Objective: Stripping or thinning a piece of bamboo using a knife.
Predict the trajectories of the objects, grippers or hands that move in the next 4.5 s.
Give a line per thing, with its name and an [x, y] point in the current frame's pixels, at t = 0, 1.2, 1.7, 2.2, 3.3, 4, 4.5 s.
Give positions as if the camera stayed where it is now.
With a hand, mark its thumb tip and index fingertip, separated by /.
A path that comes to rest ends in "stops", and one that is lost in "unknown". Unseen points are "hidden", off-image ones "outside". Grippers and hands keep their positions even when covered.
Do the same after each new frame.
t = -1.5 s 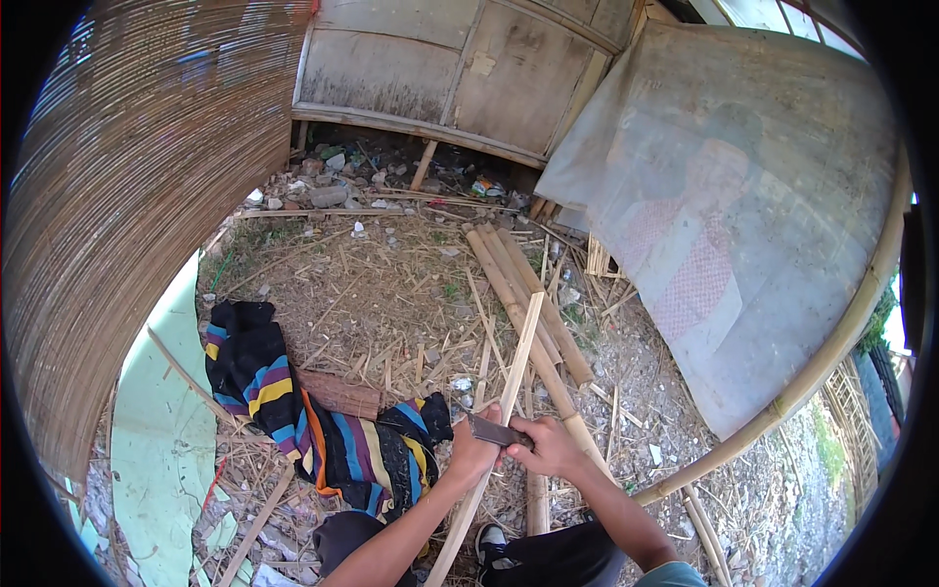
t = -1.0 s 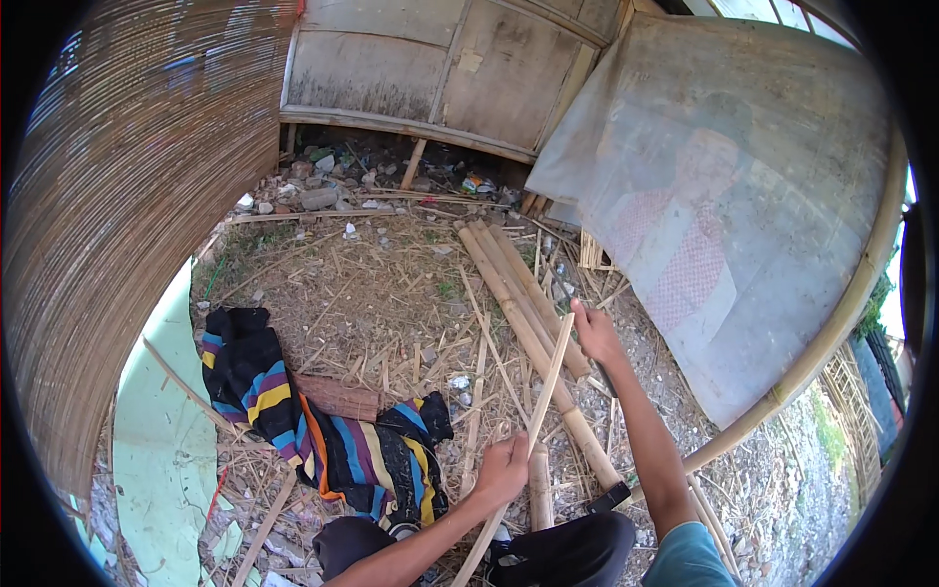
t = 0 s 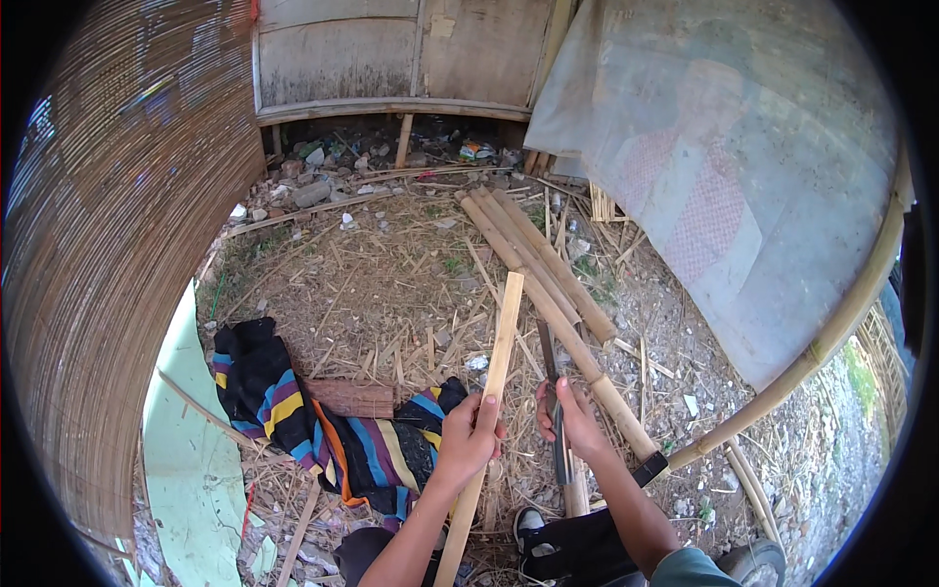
flat bamboo strip: [489, 408] [519, 407] [524, 410] [557, 439] [548, 448] [513, 425] [515, 422]
knife with tubular metal handle: [555, 399] [543, 436] [544, 439] [610, 351] [631, 373] [530, 449] [529, 447]
left hand: [491, 393]/[502, 409] [515, 394]/[523, 426] [518, 402]/[524, 436] [551, 437]/[542, 470] [545, 435]/[542, 467] [511, 407]/[511, 438] [505, 410]/[512, 437]
right hand: [563, 372]/[540, 394] [536, 438]/[541, 427] [531, 446]/[545, 430] [604, 334]/[594, 364] [643, 343]/[618, 380] [521, 464]/[537, 451] [519, 458]/[535, 446]

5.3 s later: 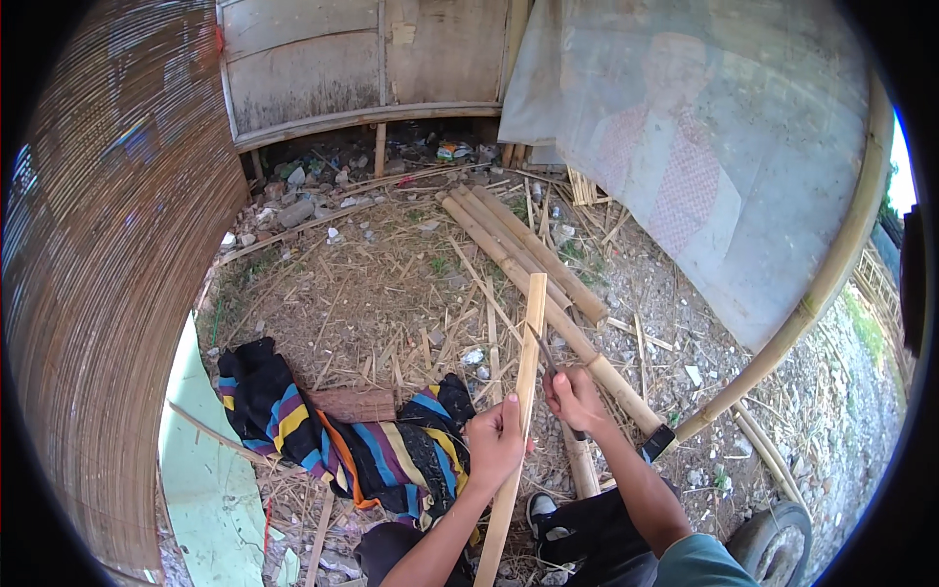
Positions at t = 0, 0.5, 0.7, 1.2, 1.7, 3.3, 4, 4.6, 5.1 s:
flat bamboo strip: [522, 408] [509, 405] [507, 404] [514, 404] [509, 404] [489, 407] [496, 426] [520, 403] [519, 390]
knife with tubular metal handle: [556, 377] [534, 406] [532, 407] [545, 378] [539, 350] [560, 374] [535, 382] [560, 360] [561, 358]
left hand: [512, 394]/[524, 425] [500, 394]/[514, 411] [499, 396]/[514, 413] [510, 390]/[520, 419] [503, 381]/[512, 411] [479, 368]/[496, 389] [489, 387]/[501, 408] [489, 395]/[498, 408] [507, 399]/[519, 415]
right hand: [550, 369]/[551, 392] [515, 415]/[525, 403] [515, 417]/[524, 405] [528, 380]/[539, 379] [527, 345]/[544, 351] [567, 338]/[549, 373] [507, 373]/[509, 378] [536, 348]/[539, 354] [542, 340]/[536, 349]

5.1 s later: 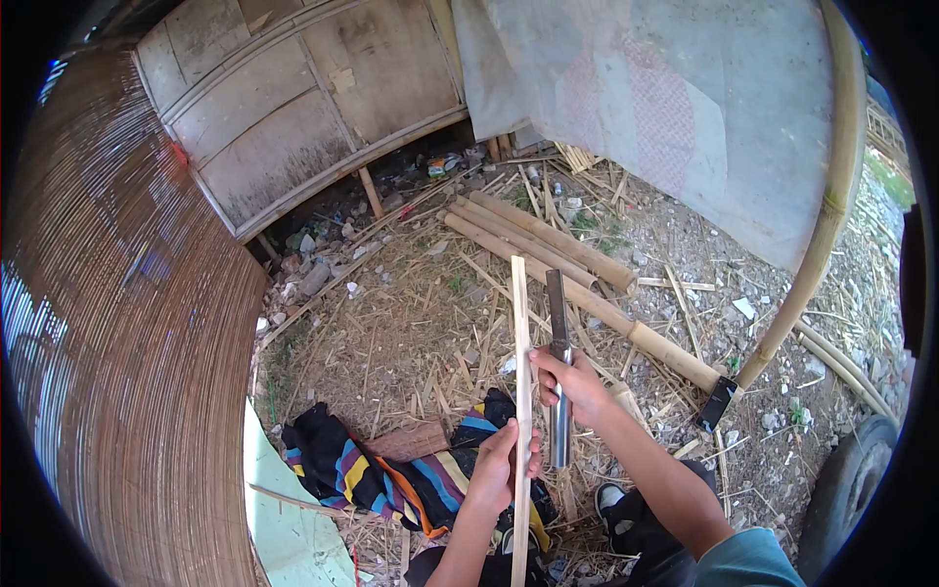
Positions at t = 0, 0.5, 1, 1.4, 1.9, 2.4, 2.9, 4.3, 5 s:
flat bamboo strip: [524, 405] [508, 406] [496, 404] [485, 403] [487, 406] [484, 414] [476, 414] stops
knife with tubular metal handle: [560, 361] [558, 377] [553, 375] [551, 378] [562, 368] [559, 366] [503, 396] [514, 412] [529, 417]
left hand: [513, 417]/[532, 430] [511, 413]/[518, 416] [500, 412]/[509, 409] [484, 411]/[499, 404] [475, 409]/[493, 407] [468, 406]/[487, 400] [460, 408]/[480, 409] [477, 418]/[496, 443] [467, 426]/[494, 450]
right hand: [533, 350]/[533, 359] [545, 353]/[539, 374] [541, 381]/[556, 374] [540, 386]/[555, 373] [545, 350]/[549, 359] [559, 325]/[543, 338] [506, 412]/[511, 395] [496, 419]/[529, 399] [511, 429]/[534, 410]

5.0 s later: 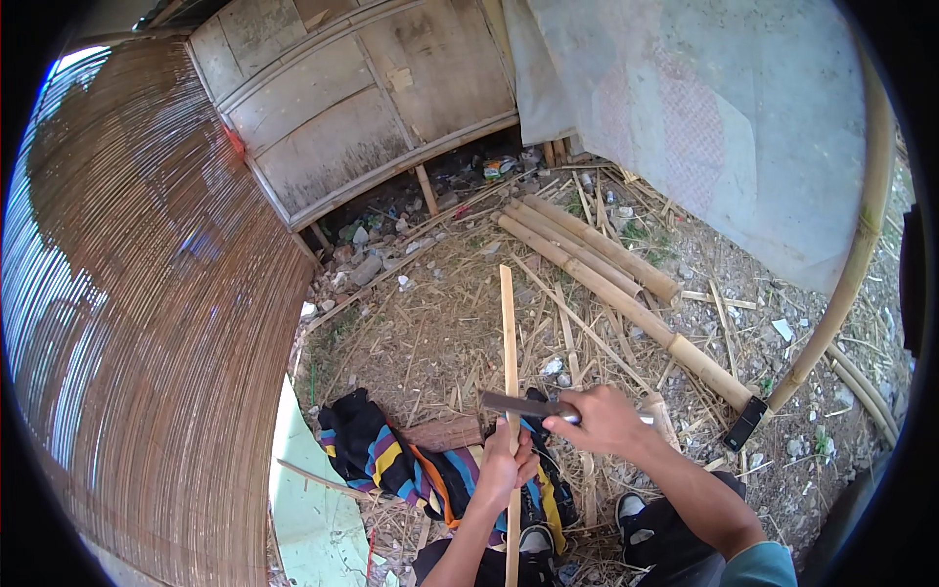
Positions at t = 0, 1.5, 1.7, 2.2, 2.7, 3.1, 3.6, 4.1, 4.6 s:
flat bamboo strip: [512, 409] [547, 419] [558, 418] [560, 401] [523, 396] [520, 395] [520, 392] [519, 389] [508, 389]
knife with tubular metal handle: [562, 411] [586, 407] [626, 329] [628, 331] [585, 338] [563, 355] [566, 345] [570, 343] [558, 353]
left hand: [503, 415]/[526, 441] [543, 428]/[555, 455] [554, 433]/[557, 452] [552, 403]/[561, 433] [522, 392]/[531, 420] [524, 395]/[527, 419] [531, 404]/[528, 422] [525, 409]/[527, 427] [501, 404]/[522, 431]
right hand: [544, 421]/[568, 406] [565, 417]/[593, 399] [598, 337]/[624, 339] [657, 297]/[614, 337] [599, 308]/[569, 342] [563, 329]/[554, 363] [568, 317]/[552, 350] [570, 313]/[555, 343] [553, 330]/[542, 354]

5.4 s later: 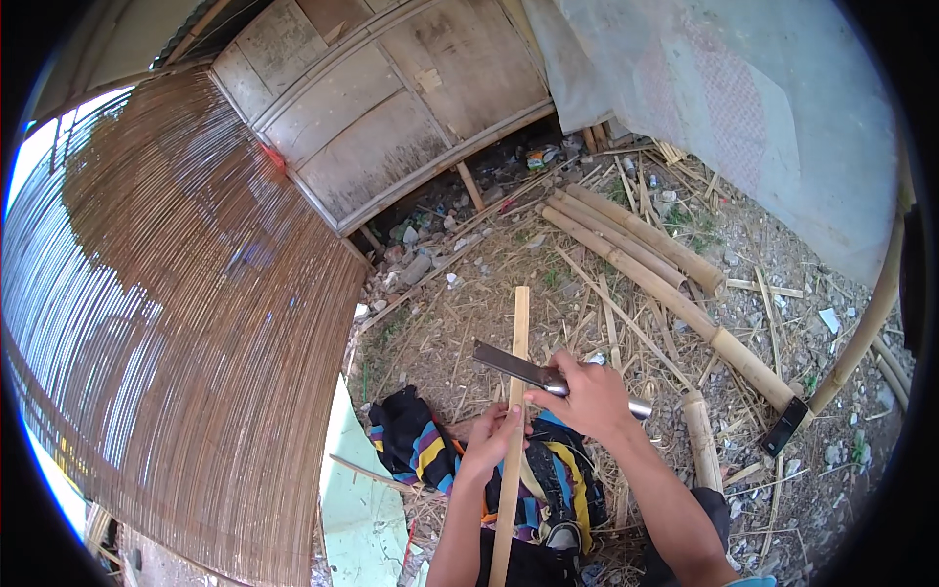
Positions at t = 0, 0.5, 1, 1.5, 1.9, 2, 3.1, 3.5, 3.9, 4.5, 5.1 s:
flat bamboo strip: [515, 420] [528, 422] [532, 428] [535, 427] [549, 427] [555, 430] [600, 429] [589, 427] [586, 426] [582, 409] [564, 419]
knife with tubular metal handle: [556, 382] [566, 396] [568, 402] [585, 381] [600, 358] [599, 370] [684, 332] [615, 375] [621, 374] [659, 356] [635, 361]
left hand: [521, 405]/[520, 403] [529, 392]/[526, 389] [516, 393]/[517, 395] [483, 390]/[520, 384] [546, 401]/[556, 402] [551, 403]/[565, 402] [601, 406]/[620, 415] [593, 411]/[602, 403] [595, 421]/[582, 392] [585, 389]/[584, 368] [564, 400]/[575, 408]
right hand: [531, 391]/[562, 369] [546, 422]/[562, 385] [547, 430]/[562, 393] [553, 402]/[583, 368] [585, 360]/[604, 360] [585, 370]/[602, 368] [690, 286]/[676, 330] [600, 380]/[619, 363] [608, 385]/[626, 366] [658, 314]/[652, 358] [650, 322]/[624, 364]

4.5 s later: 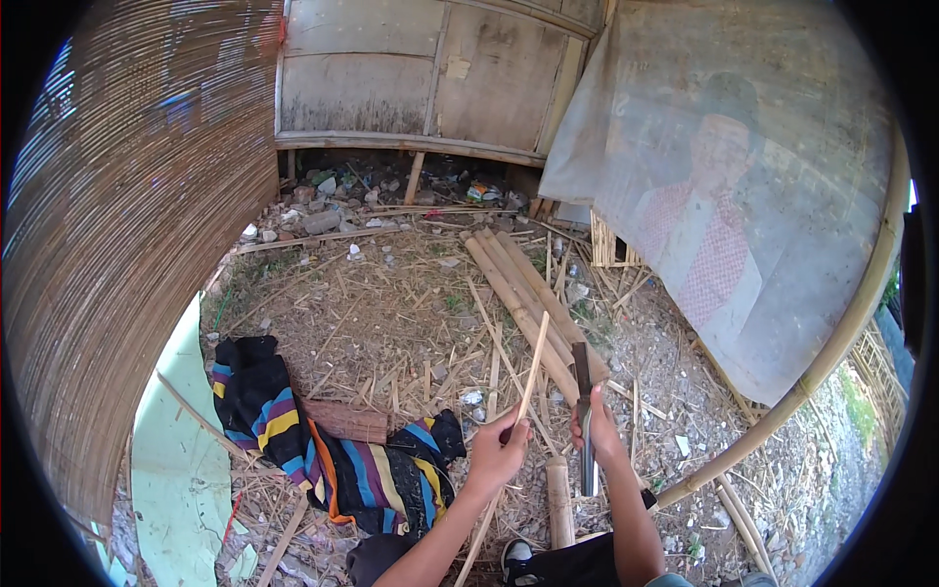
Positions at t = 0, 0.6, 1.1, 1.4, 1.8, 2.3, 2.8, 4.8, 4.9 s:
flat bamboo strip: [514, 437] [495, 443] [503, 305] [455, 241] [469, 303] [385, 382] [311, 416] [431, 454] [437, 454]
knife with tubular metal handle: [585, 412] [578, 409] [588, 404] [601, 403] [602, 403] [566, 438] [494, 486] [431, 501] [444, 499]
left hand: [527, 420]/[523, 400] [503, 424]/[507, 435] [504, 307]/[503, 291] [458, 208]/[459, 208] [444, 227]/[445, 226] [315, 320]/[340, 328] [236, 389]/[295, 404] [299, 444]/[384, 463] [304, 448]/[390, 466]
right hand: [599, 378]/[576, 412] [604, 382]/[565, 409] [613, 379]/[575, 402] [624, 379]/[588, 401] [626, 381]/[591, 400] [571, 412]/[563, 412] [488, 478]/[484, 467] [444, 532]/[447, 512] [443, 531]/[445, 511]

